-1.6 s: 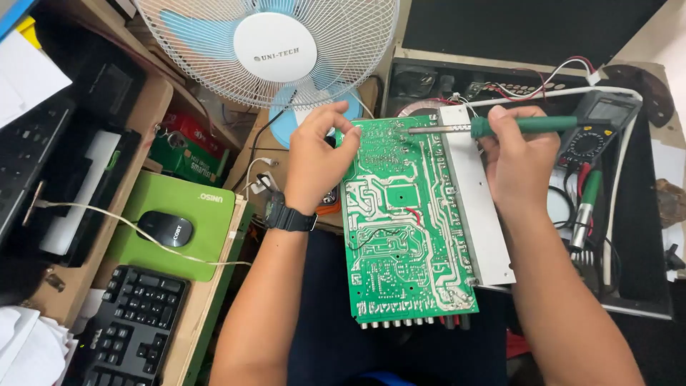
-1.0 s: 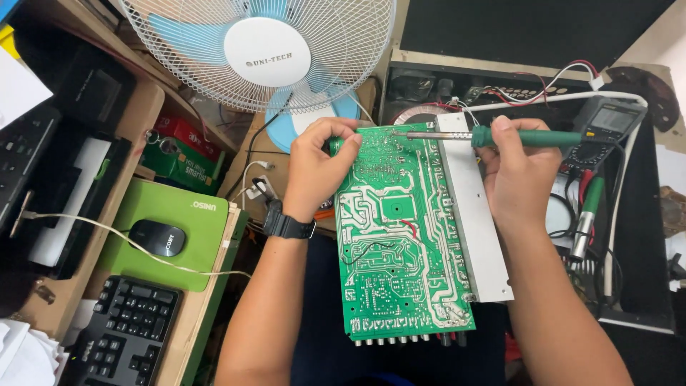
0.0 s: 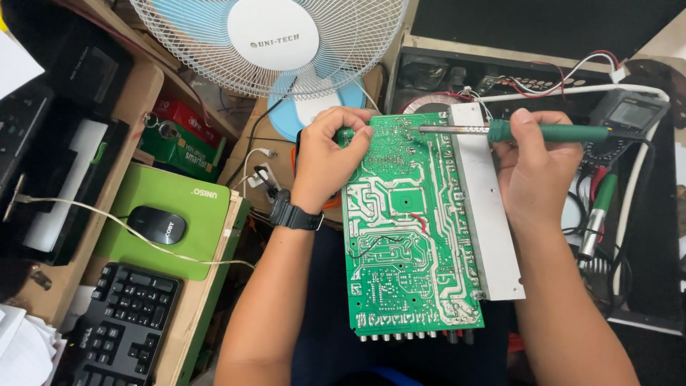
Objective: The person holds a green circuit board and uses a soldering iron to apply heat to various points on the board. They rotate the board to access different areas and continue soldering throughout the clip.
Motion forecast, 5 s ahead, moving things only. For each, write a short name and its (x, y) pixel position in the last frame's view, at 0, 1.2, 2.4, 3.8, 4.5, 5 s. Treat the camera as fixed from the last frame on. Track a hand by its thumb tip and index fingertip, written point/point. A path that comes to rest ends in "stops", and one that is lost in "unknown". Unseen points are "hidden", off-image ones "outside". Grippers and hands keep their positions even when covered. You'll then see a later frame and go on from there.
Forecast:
green-handled soldering iron: (508, 131) (502, 131) (497, 131) stops
right hand: (521, 112)/(527, 127) (513, 113)/(521, 126) (504, 114)/(510, 126) (499, 114)/(499, 123) (497, 111)/(497, 122) (497, 117)/(501, 123)

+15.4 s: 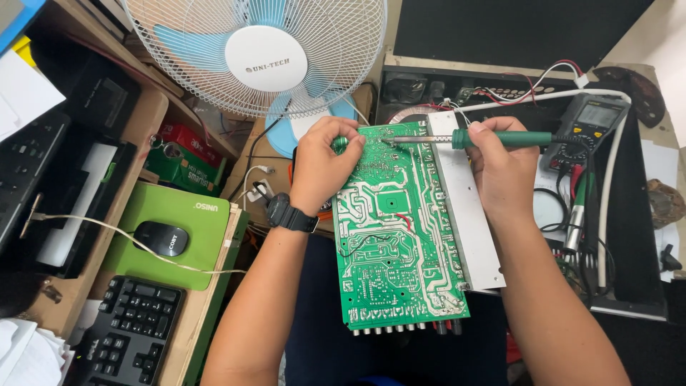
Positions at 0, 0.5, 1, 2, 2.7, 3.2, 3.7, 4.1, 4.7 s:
green-handled soldering iron: (468, 138) (469, 139) (475, 136) (481, 119) (482, 146) (471, 156) (466, 156) stops
right hand: (471, 124)/(475, 129) (473, 125)/(476, 129) (482, 121)/(484, 126) (482, 128)/(488, 113) (497, 134)/(490, 144) (479, 152)/(476, 148) (472, 156)/(471, 149) stops

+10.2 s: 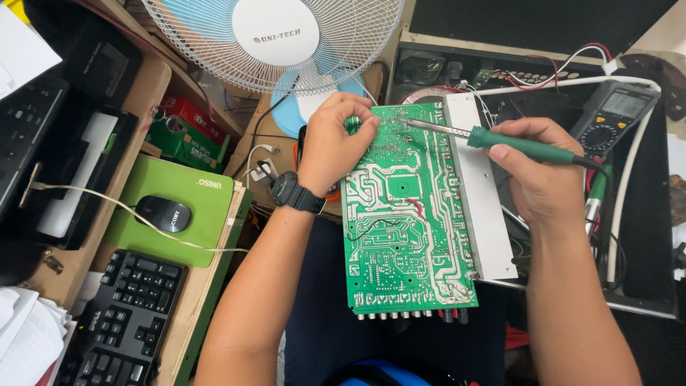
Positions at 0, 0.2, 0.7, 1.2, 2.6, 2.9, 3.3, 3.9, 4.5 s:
right hand: (492, 148)/(503, 129) (498, 142)/(509, 131) (497, 141)/(508, 132) (496, 143)/(507, 131) (486, 140)/(498, 129) (487, 140)/(500, 129) (491, 139)/(504, 128) (502, 137)/(509, 132) (497, 138)/(504, 132)

